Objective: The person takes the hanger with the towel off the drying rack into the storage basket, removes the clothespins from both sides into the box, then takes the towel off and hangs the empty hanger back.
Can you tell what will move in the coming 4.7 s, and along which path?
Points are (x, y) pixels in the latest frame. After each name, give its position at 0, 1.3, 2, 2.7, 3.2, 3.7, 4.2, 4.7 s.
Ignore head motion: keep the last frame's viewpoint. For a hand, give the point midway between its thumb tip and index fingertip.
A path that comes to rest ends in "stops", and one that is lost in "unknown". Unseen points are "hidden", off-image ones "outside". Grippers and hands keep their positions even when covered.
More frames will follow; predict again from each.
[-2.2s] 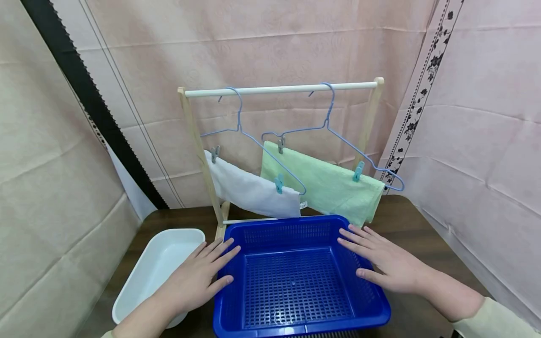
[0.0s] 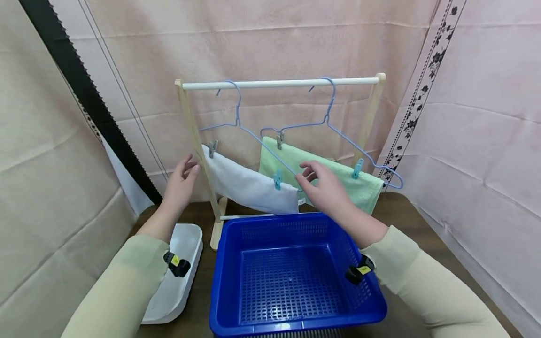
blue wire hanger: (238, 124) (239, 124) (243, 122) (258, 109) (272, 111) (286, 115) (294, 126) (300, 135)
white towel: (249, 187) (251, 186) (255, 186) (265, 182) (276, 188) (288, 193) (295, 204) (300, 214)
gray clothespin: (212, 148) (214, 149) (216, 151) (224, 142) (234, 145) (243, 149) (247, 162) (248, 171)
teal clothespin: (277, 180) (281, 177) (289, 172) (301, 165) (315, 170) (331, 177) (343, 190) (350, 199)
left hand: (192, 159) (199, 152) (200, 152) (200, 152) (199, 154) (199, 157) (199, 161) (199, 176)
right hand: (295, 171) (284, 163) (293, 156) (308, 149) (325, 151) (342, 158) (355, 172) (362, 182)

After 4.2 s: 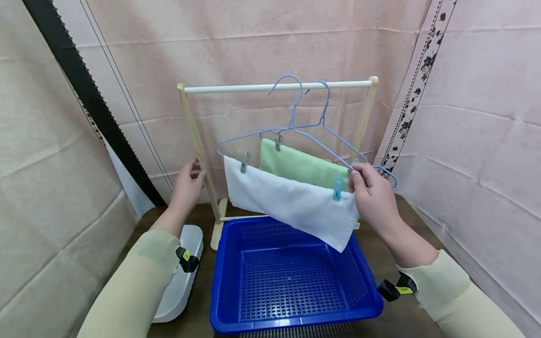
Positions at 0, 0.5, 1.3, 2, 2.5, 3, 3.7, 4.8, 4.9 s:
blue wire hanger: (291, 128) (296, 136) (294, 148) (284, 166) (279, 171) stops
white towel: (292, 203) (297, 212) (297, 226) (299, 240) (297, 244) stops
gray clothespin: (245, 162) (246, 170) (242, 186) (236, 206) (235, 212) (235, 213) (235, 217) (234, 223) (234, 223)
teal clothespin: (338, 188) (345, 197) (349, 207) (346, 217) stops
left hand: (199, 163) (200, 177) (222, 194) (231, 198) (235, 202) (234, 207) (234, 216) (231, 221) (230, 220)
right hand: (349, 171) (357, 180) (362, 190) (356, 201) stops

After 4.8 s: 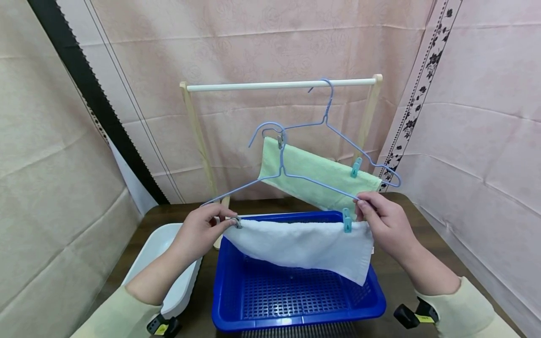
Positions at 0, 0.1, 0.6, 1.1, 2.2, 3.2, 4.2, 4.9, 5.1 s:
gray clothespin: (237, 222) (236, 222) (234, 219) (231, 215) (216, 216) (190, 222) (179, 229) (183, 229) (184, 230)
left hand: (233, 220) (232, 219) (228, 215) (224, 210) (208, 211) (189, 220) (183, 231) (182, 234) (183, 236)

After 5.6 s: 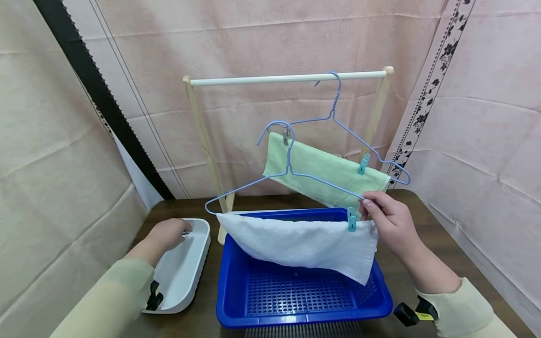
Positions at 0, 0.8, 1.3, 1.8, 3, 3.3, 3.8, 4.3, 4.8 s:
left hand: (186, 237) (190, 238) (191, 240) (192, 240) (189, 230) (190, 230) (204, 227) (215, 229) (229, 231)

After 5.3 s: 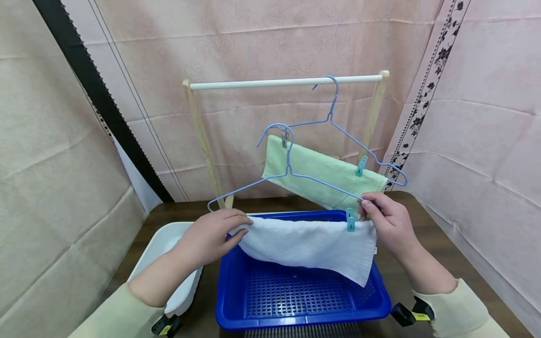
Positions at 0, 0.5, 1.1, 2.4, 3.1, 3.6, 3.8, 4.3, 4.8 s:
white towel: (301, 244) (300, 245) (299, 246) (302, 257) (308, 257) stops
left hand: (247, 230) (268, 226) (297, 226) (339, 220) (347, 219) (348, 216) (348, 216) (349, 220) (347, 221)

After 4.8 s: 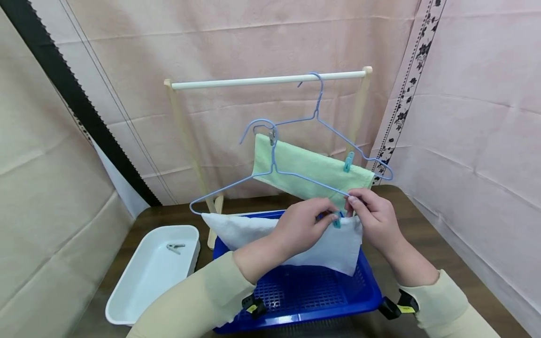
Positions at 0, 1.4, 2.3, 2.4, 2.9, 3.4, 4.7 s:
white towel: (302, 256) (302, 251) (290, 243) stops
teal clothespin: (336, 220) (334, 211) (311, 202) (306, 202) (289, 203) (256, 205) (185, 229)
left hand: (336, 217) (331, 209) (308, 201) (304, 200) (287, 202) (254, 201) (185, 228)

